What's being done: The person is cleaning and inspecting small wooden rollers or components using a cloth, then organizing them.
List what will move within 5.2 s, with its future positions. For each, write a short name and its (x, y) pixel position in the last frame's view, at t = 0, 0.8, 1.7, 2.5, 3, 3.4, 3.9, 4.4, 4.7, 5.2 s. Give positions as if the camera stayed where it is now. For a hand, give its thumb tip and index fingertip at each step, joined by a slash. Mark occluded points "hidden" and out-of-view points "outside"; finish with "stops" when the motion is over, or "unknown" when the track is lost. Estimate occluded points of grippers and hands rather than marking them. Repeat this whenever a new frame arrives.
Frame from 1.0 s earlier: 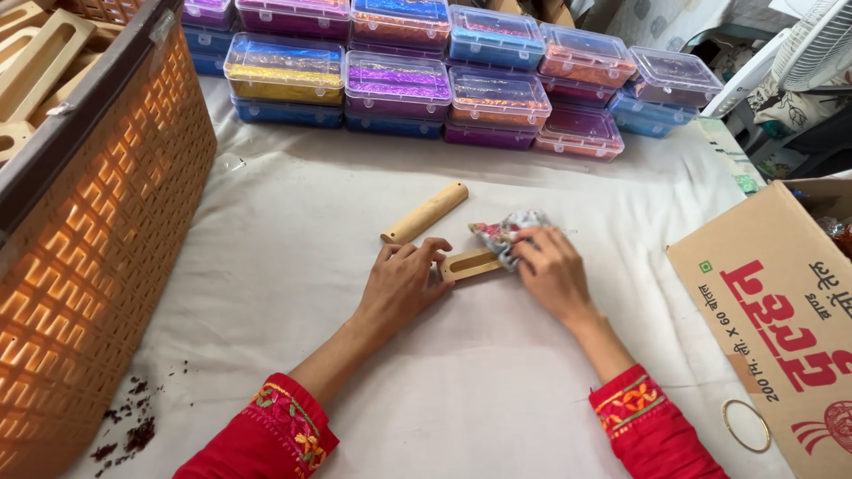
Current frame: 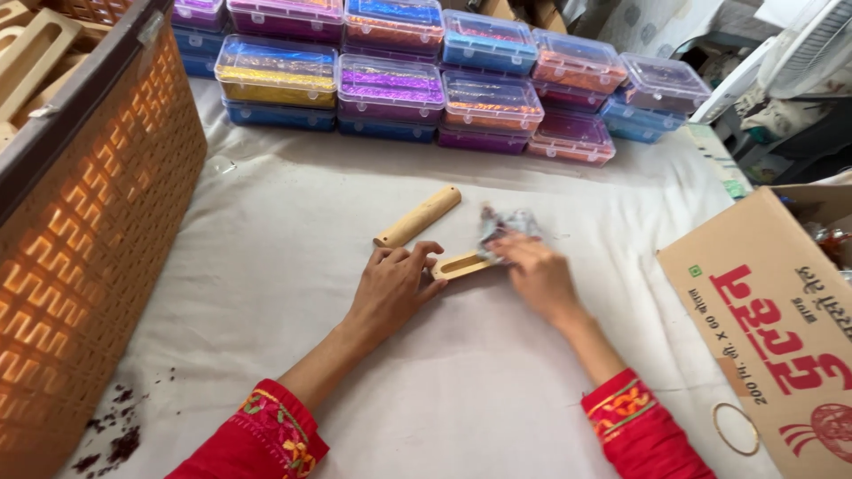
floral cloth: (507, 232) (463, 246) (465, 249) (517, 232) (609, 246) stops
slotted half-round wooden piece: (474, 262) (474, 255) (484, 241) (475, 252) (473, 249) (483, 255) (469, 256) (456, 255) stops
slotted half-round wooden piece: (418, 217) (418, 217) (418, 217) (418, 217) (425, 219) (430, 229) (441, 269) (452, 267) stops
left hand: (446, 282)/(434, 253) (424, 263)/(423, 243) (437, 282)/(432, 238) (437, 280)/(435, 252) (404, 246)/(397, 221) (390, 233)/(396, 228) (417, 247)/(416, 230) (426, 267)/(421, 245) stops
right hand: (511, 267)/(487, 247) (479, 277)/(459, 256) (467, 284)/(446, 259) (532, 260)/(511, 240) (484, 261)/(480, 234) (478, 271)/(486, 243) (470, 274)/(469, 240) (473, 272)/(479, 238) stops

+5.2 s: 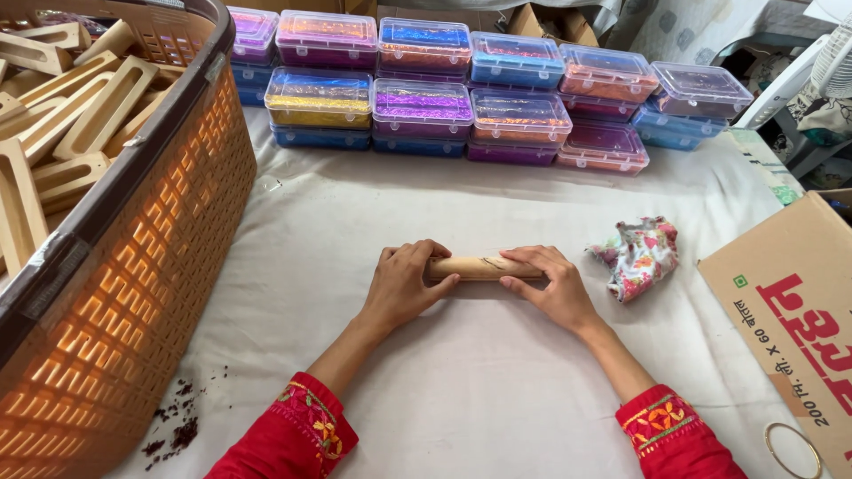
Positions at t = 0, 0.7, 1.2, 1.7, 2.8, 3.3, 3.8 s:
left hand: (455, 280)/(443, 258) (458, 276)/(445, 264) (465, 286)/(453, 256) (461, 283)/(453, 261) (463, 293)/(456, 264) (466, 294)/(459, 266) (460, 298)/(455, 268)
right hand: (503, 284)/(503, 254) (506, 277)/(509, 266) (507, 273)/(510, 269) (497, 287)/(503, 259) (497, 293)/(507, 267) (500, 292)/(511, 256) outside

